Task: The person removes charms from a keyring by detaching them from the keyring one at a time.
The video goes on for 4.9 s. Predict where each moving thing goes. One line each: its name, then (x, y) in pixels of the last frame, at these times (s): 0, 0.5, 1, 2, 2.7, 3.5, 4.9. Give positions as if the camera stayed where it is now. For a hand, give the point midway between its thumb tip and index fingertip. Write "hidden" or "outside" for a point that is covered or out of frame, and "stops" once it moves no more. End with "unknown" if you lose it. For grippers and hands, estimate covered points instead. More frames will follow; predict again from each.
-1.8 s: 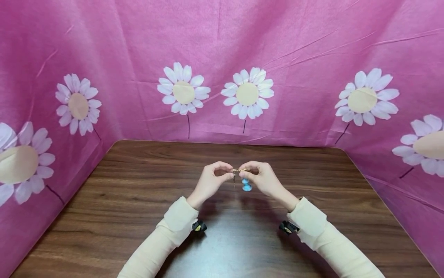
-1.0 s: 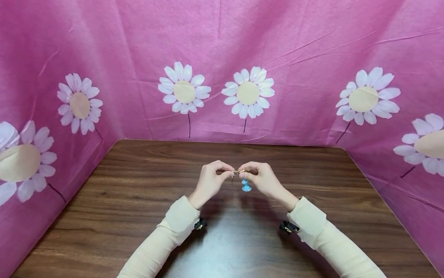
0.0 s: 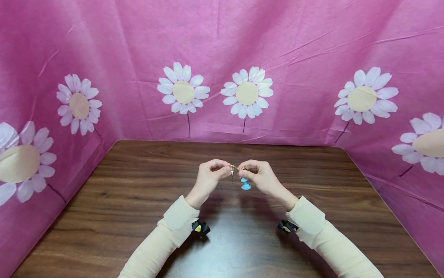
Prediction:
metal keyring with key: (232, 171) (233, 172) (231, 173) (231, 171) (231, 170) (221, 160) (220, 177)
left hand: (235, 167) (234, 167) (235, 170) (234, 169) (233, 166) (219, 156) (224, 173)
right hand: (242, 173) (241, 175) (239, 172) (239, 171) (240, 170) (248, 167) (259, 172)

